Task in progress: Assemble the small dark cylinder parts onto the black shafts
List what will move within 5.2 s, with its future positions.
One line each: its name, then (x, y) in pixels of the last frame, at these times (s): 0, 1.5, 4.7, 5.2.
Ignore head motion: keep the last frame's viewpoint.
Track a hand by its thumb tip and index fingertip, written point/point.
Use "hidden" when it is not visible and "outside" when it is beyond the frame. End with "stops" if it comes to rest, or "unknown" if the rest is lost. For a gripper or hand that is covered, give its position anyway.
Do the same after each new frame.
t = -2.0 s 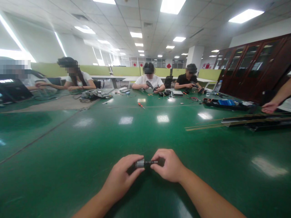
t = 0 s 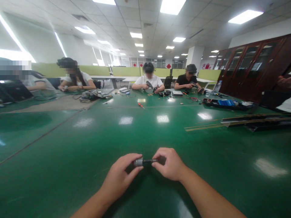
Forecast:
right hand: (154, 164)/(154, 163) (155, 164)/(155, 162) (150, 192)/(141, 176) (150, 193)/(141, 177)

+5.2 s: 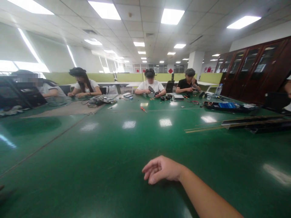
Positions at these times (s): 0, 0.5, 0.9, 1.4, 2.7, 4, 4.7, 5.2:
black shaft with gray cylinder: hidden (105, 169) (147, 161) stops
right hand: (151, 187)/(143, 174) (151, 171)/(149, 161) (155, 164)/(152, 150) (152, 170)/(150, 163) (151, 166)/(150, 166) (152, 166)/(152, 165) stops

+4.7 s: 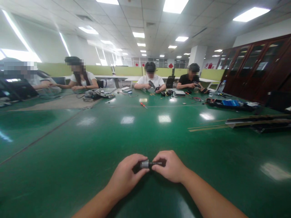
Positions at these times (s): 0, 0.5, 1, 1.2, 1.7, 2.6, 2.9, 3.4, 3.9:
left hand: (146, 169)/(146, 161) (146, 169)/(146, 160) (145, 168)/(145, 160) (145, 168)/(145, 160) (145, 168)/(145, 159) (143, 167)/(143, 158) stops
right hand: (153, 168)/(153, 166) (154, 167)/(154, 166) (155, 166)/(155, 165) (155, 167)/(154, 166) (155, 166)/(155, 165) (156, 164)/(156, 164) stops

